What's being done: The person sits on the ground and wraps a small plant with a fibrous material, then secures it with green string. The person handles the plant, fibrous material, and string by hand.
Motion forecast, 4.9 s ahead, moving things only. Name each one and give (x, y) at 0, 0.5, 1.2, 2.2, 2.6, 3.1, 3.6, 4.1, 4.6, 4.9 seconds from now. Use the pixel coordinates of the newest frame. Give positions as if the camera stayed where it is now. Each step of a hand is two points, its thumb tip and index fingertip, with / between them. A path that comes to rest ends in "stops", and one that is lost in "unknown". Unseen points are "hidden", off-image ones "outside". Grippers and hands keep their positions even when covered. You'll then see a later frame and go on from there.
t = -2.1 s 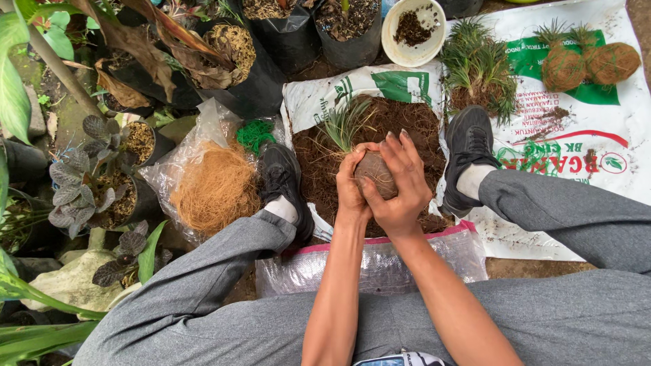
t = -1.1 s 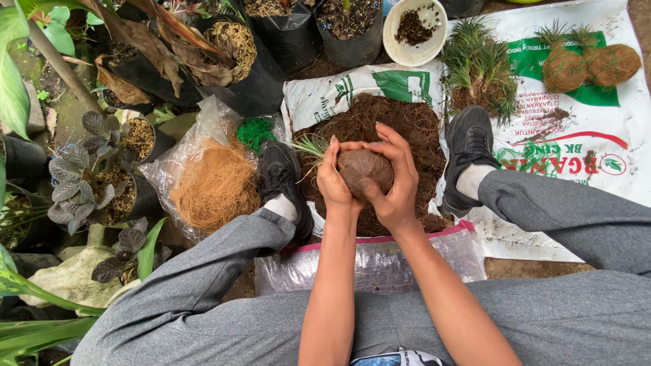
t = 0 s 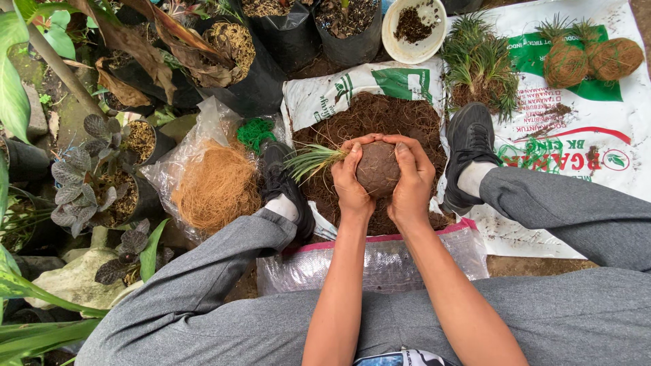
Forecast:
small grassy plant with soil ball: (375, 169) (373, 168) (368, 161) (391, 149) (388, 144) (389, 163) (380, 172) (385, 170) (383, 163) (379, 163)
left hand: (357, 148)/(368, 141) (358, 150)/(365, 142) (340, 137)/(359, 127) (402, 156)/(377, 121) (364, 137)/(373, 121) (354, 142)/(376, 127) (358, 155)/(390, 137) (362, 156)/(376, 151) (351, 145)/(381, 132) (352, 155)/(360, 143)
right hand: (402, 145)/(389, 141) (396, 148)/(384, 141) (360, 165)/(366, 139) (413, 141)/(396, 130) (411, 136)/(397, 122) (384, 153)/(389, 138) (375, 167)/(378, 152) (376, 161)/(386, 148) (375, 158)/(393, 133) (372, 157)/(383, 142)

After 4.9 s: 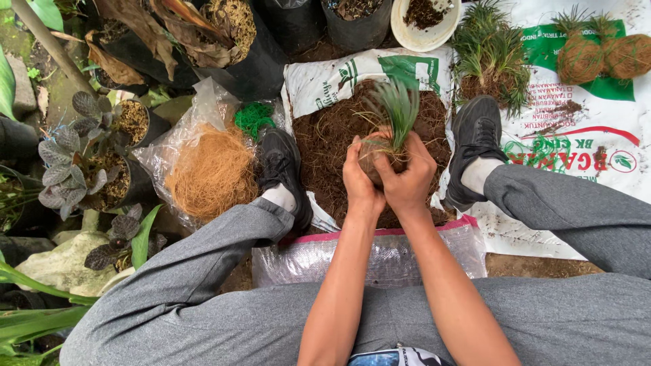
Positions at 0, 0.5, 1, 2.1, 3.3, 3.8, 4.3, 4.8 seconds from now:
small grassy plant with soil ball: (381, 156) (362, 164) (380, 157) (387, 150) (386, 112) (395, 110) stops
left hand: (353, 145)/(362, 133) (336, 135)/(360, 131) (356, 136)/(378, 132) (359, 138)/(377, 124) (387, 131)/(382, 128) (380, 138)/(377, 132) (269, 145)/(270, 144) (231, 181)/(198, 190)
right hand: (375, 150)/(386, 134) (381, 151)/(383, 141) (365, 163)/(377, 137) (375, 157)/(390, 132) (391, 130)/(397, 100) (391, 145)/(392, 125) (293, 154)/(289, 138) (260, 169)/(253, 147)

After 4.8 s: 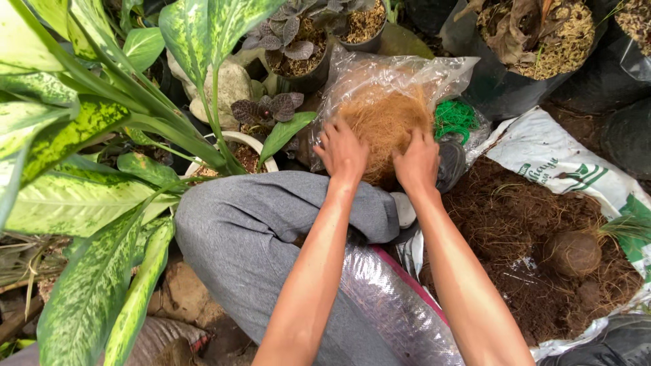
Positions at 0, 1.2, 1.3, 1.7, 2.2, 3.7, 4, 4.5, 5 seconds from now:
wad of brown coconut fiber: (381, 127) (404, 121) (402, 118) (401, 115) (429, 97) (579, 245) (567, 274) (535, 270) (570, 279)
left hand: (366, 136)/(336, 116) (391, 110)/(359, 109) (395, 114)/(387, 118) (387, 112)/(380, 106) (388, 119)/(390, 109) (523, 197)/(501, 210) (529, 234)/(507, 229) (513, 224)/(489, 235) (494, 214)/(496, 201)
right hand: (394, 151)/(410, 130) (436, 128)/(445, 119) (432, 127)/(448, 112) (411, 134)/(445, 109) (439, 120)/(473, 101) (572, 254)/(581, 244) (547, 281)/(557, 276) (522, 256)/(541, 256) (569, 277)/(583, 280)

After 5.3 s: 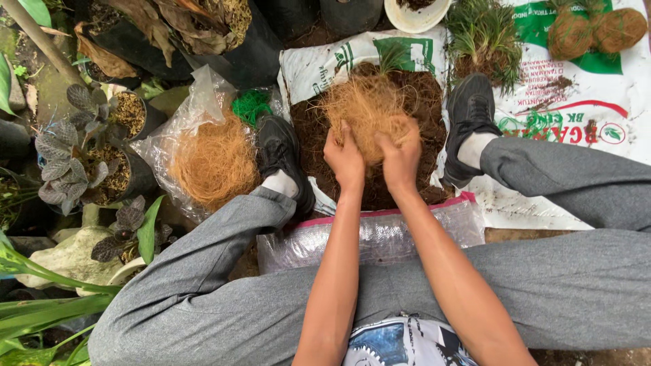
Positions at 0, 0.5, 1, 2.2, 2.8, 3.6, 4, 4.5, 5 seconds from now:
wad of brown coconut fiber: (368, 117) (376, 141) (382, 132) (377, 119) (371, 147) (379, 154) (367, 141) (392, 112) (383, 134)
left hand: (347, 122)/(345, 124) (364, 126)/(362, 134) (375, 125)/(371, 124) (350, 123)/(355, 127) (339, 121)/(332, 109) (369, 126)/(364, 143) (335, 124)/(339, 129) (340, 128)/(349, 116) (361, 114)/(354, 117)
right hand: (379, 130)/(393, 117) (375, 128)/(385, 123) (388, 117)/(399, 115) (399, 120)/(402, 119) (387, 144)/(390, 127) (380, 135)/(388, 126) (390, 125)/(400, 114) (404, 118)/(406, 111) (398, 119)/(398, 114)

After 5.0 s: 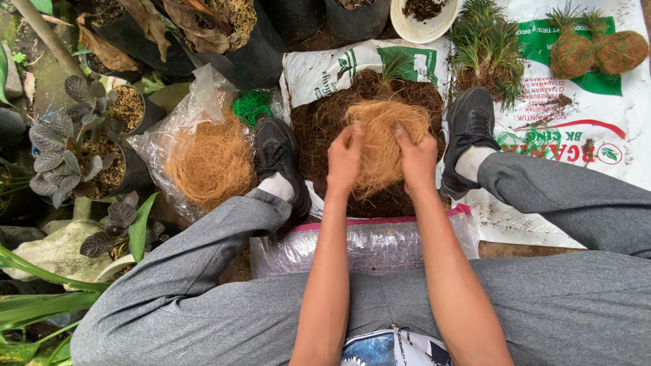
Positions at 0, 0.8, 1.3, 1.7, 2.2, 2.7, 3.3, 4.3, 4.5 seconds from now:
wad of brown coconut fiber: (382, 142) (385, 147) (377, 153) (375, 155) (411, 111) (376, 125) (383, 145) (381, 157) (378, 156)
left hand: (361, 121)/(354, 123) (362, 127)/(354, 155) (359, 126)/(351, 155) (350, 125)/(343, 159) (341, 146)/(369, 143) (347, 132)/(346, 122) (350, 127)/(346, 124) (356, 130)/(361, 142) (353, 132)/(356, 138)
right hand: (398, 128)/(398, 123) (412, 126)/(418, 122) (376, 137)/(386, 126) (386, 135)/(393, 122) (430, 120)/(444, 109) (408, 131)/(436, 114) (410, 125)/(416, 117) (380, 154)/(395, 122) (381, 147)/(396, 121)

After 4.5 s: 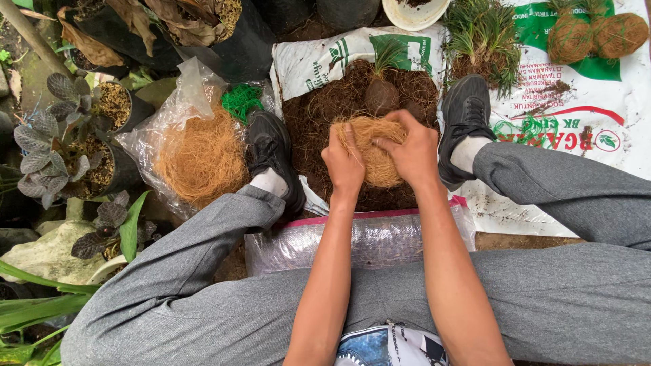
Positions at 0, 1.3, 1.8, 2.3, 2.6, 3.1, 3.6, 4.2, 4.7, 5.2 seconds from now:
small grassy plant with soil ball: (381, 96) (381, 96) (381, 96) (381, 96) (381, 96) (381, 96) (389, 91) (402, 92) (387, 110) (382, 99)
wad of brown coconut fiber: (372, 148) (363, 135) (366, 129) (367, 134) (367, 138) (365, 133) (377, 135) (375, 141) (368, 139) (363, 128)
left hand: (346, 125)/(350, 131) (319, 131)/(338, 115) (327, 128)/(333, 111) (333, 132)/(346, 121) (333, 143)/(352, 127) (333, 143)/(341, 128) (347, 145)/(348, 134) (343, 150)/(347, 138) (346, 144)/(356, 127) (339, 136)/(350, 116)
right hand: (375, 139)/(391, 112) (376, 134)/(381, 117) (360, 144)/(357, 137) (387, 127)/(392, 101) (386, 129)/(391, 106) (391, 133)/(392, 120) (390, 99)/(409, 86) (391, 103)/(418, 83) (377, 115)/(397, 100) (366, 112)/(393, 76)

